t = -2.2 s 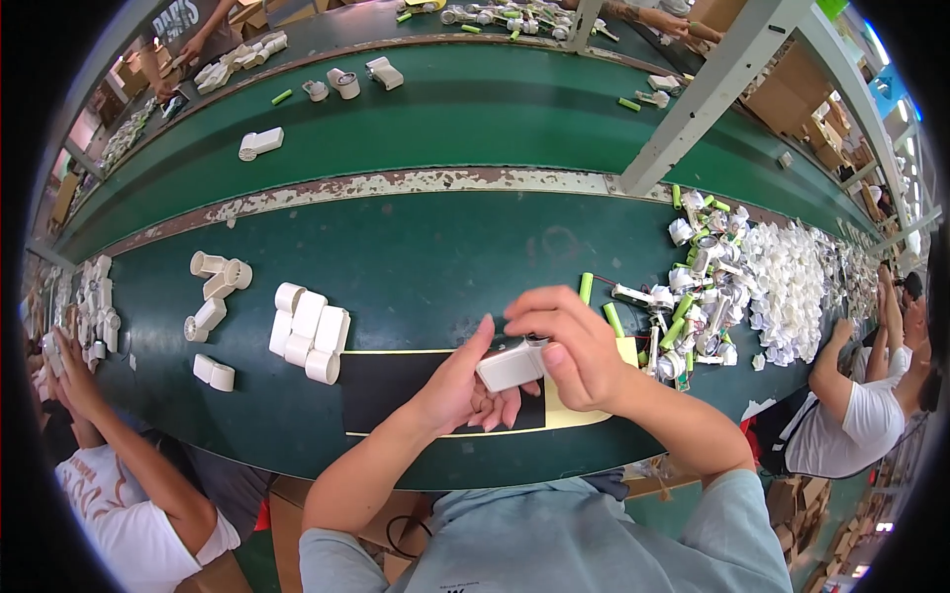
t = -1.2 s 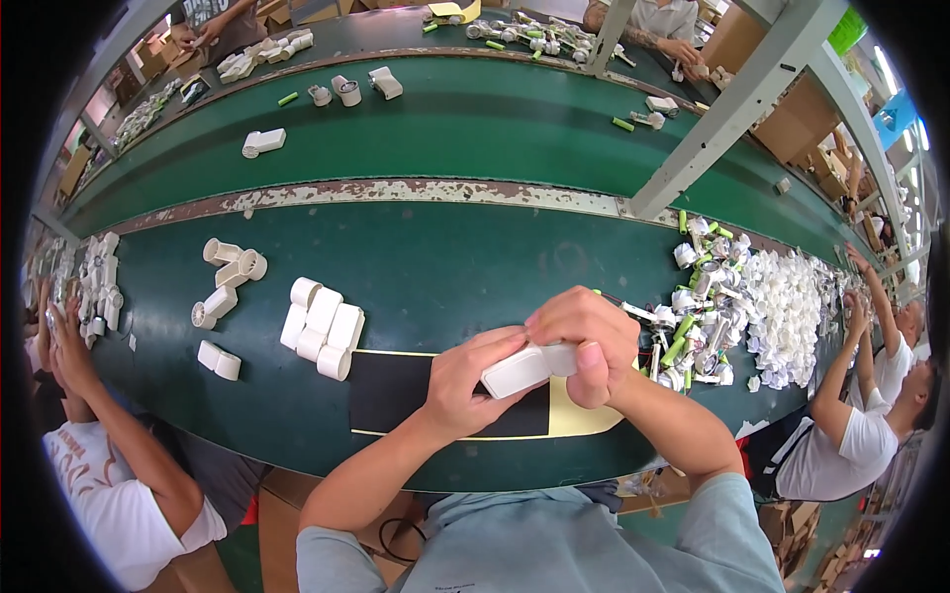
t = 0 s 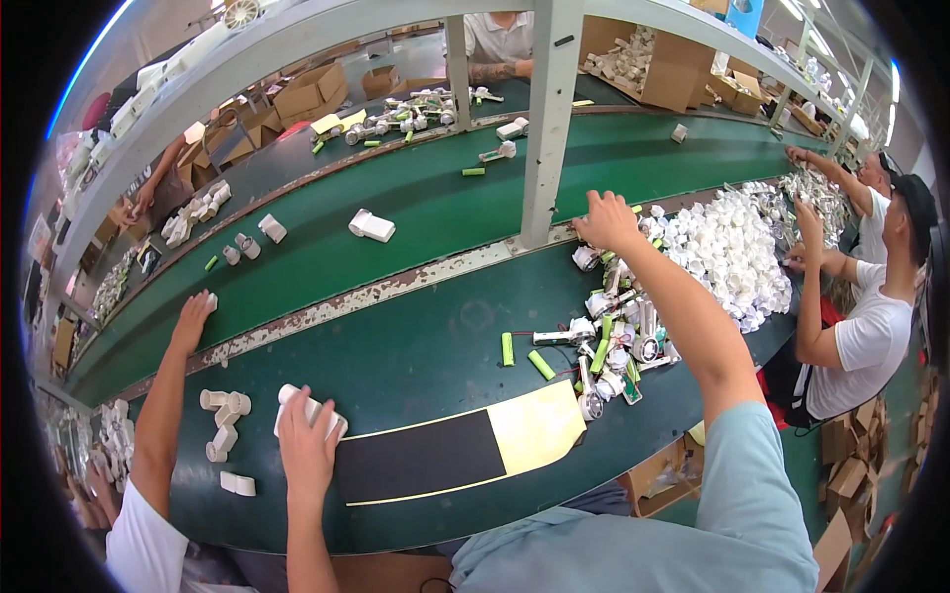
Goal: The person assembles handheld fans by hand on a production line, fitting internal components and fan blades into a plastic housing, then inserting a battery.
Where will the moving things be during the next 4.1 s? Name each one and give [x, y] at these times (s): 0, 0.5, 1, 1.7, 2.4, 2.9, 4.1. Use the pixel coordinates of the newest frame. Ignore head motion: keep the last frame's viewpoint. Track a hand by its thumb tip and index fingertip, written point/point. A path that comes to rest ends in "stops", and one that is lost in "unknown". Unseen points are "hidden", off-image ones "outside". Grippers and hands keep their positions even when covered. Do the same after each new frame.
white plastic fan housing: [313, 414] [364, 433] [447, 402] [429, 389] [465, 414] stops
silver fan cover with motor assembly: hidden [591, 255] [498, 371] [506, 376] [489, 376] [481, 379] [481, 379]
green cylindrical battery: hidden [553, 319] [458, 407] [437, 394] [467, 419] [456, 420] [458, 421]
left hand: [336, 429]/[329, 404] [358, 412]/[365, 381] [431, 395]/[465, 382] [423, 389]/[446, 369] [465, 423]/[475, 404] [454, 416]/[464, 404] [456, 416]/[466, 404]
right hand: [578, 220]/[596, 200] [580, 245]/[587, 241] [492, 368]/[509, 368] [486, 376]/[507, 368] [488, 374]/[488, 355] [591, 454]/[573, 441] [539, 451]/[524, 441]

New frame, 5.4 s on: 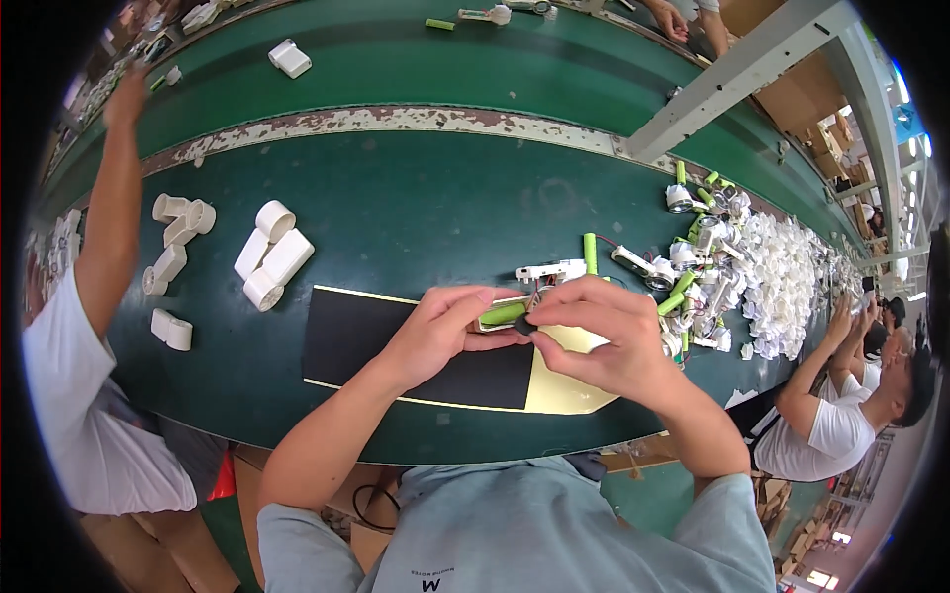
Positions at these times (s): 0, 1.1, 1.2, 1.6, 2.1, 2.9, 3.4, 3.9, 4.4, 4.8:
white plastic fan housing: [506, 316] [498, 326] [500, 323] [506, 326] [535, 336] [494, 319] [512, 320] [517, 321] [546, 310] [530, 307]
silver fan cover with motor assembly: [551, 273] [551, 273] [551, 273] [551, 273] [551, 273] [516, 288] [506, 294] [501, 298] [513, 308] [512, 322]
green cylindrical battery: [502, 314] [501, 330] [502, 329] [507, 329] [515, 330] hidden hidden hidden hidden hidden
small black foam pad: [525, 325] [504, 319] [504, 318] [506, 327] [492, 331] hidden hidden hidden hidden hidden
left hand: [492, 290]/[526, 296] [495, 305]/[531, 300] [497, 306]/[533, 301] [509, 325]/[535, 306] [480, 331]/[524, 301] [520, 325]/[520, 293] [515, 327]/[513, 297] [511, 324]/[509, 295] [517, 335]/[520, 287] [524, 338]/[526, 292]
right hand: [544, 338]/[540, 316] [533, 327]/[520, 318] [530, 326]/[517, 315] [529, 331]/[521, 324] [586, 267]/[533, 241] [539, 301]/[542, 263] [551, 321]/[541, 281] [543, 316]/[537, 283] [578, 279]/[559, 261] [556, 267]/[530, 282]

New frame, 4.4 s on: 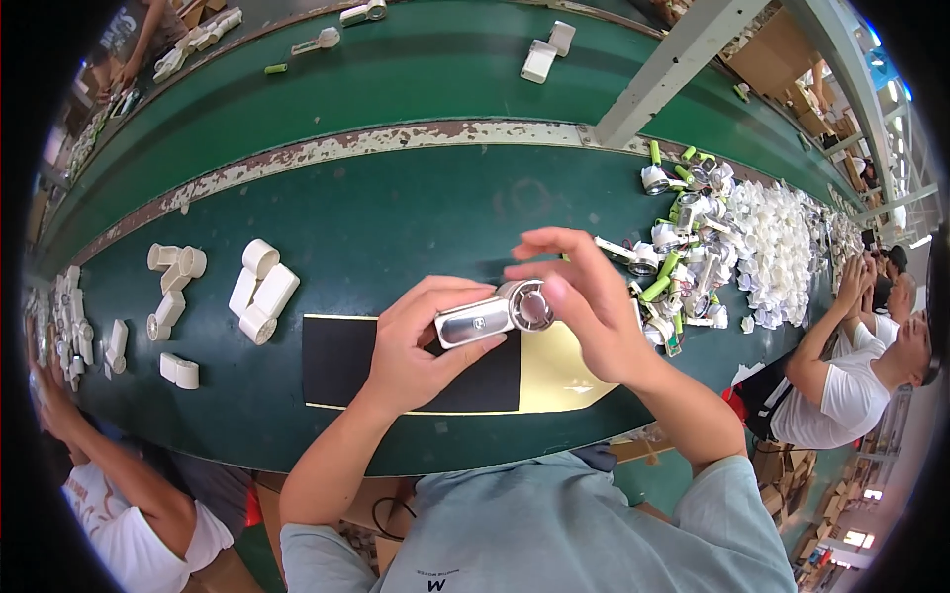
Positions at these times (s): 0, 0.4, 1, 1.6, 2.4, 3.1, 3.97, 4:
white plastic fan housing: [494, 319] [483, 317] [478, 331] [476, 311] [462, 48] stops
white plastic fan housing: [251, 277] [251, 277] [251, 277] [251, 277] [255, 270] [463, 258] [496, 311] [498, 312]
silver fan cover with motor assembly: [626, 255] [626, 255] [626, 255] [626, 255] [626, 255] [627, 259] [551, 267] [544, 270]
green cylindrical battery: [565, 243] [565, 243] [565, 243] [565, 243] [565, 243] [601, 196] [489, 317] [489, 316]
left hand: [496, 341]/[491, 295] [503, 343]/[496, 299] [510, 353]/[491, 309] [482, 325]/[491, 305] [266, 277]/[244, 259] [440, 233]/[451, 211] [498, 312]/[512, 263] [500, 316]/[518, 269]
right hand: [542, 280]/[525, 264] [523, 271]/[502, 288] [537, 268]/[510, 291] [549, 241]/[504, 276] [604, 223]/[600, 208] [628, 283]/[607, 221] [562, 285]/[560, 252] [557, 289]/[554, 257]

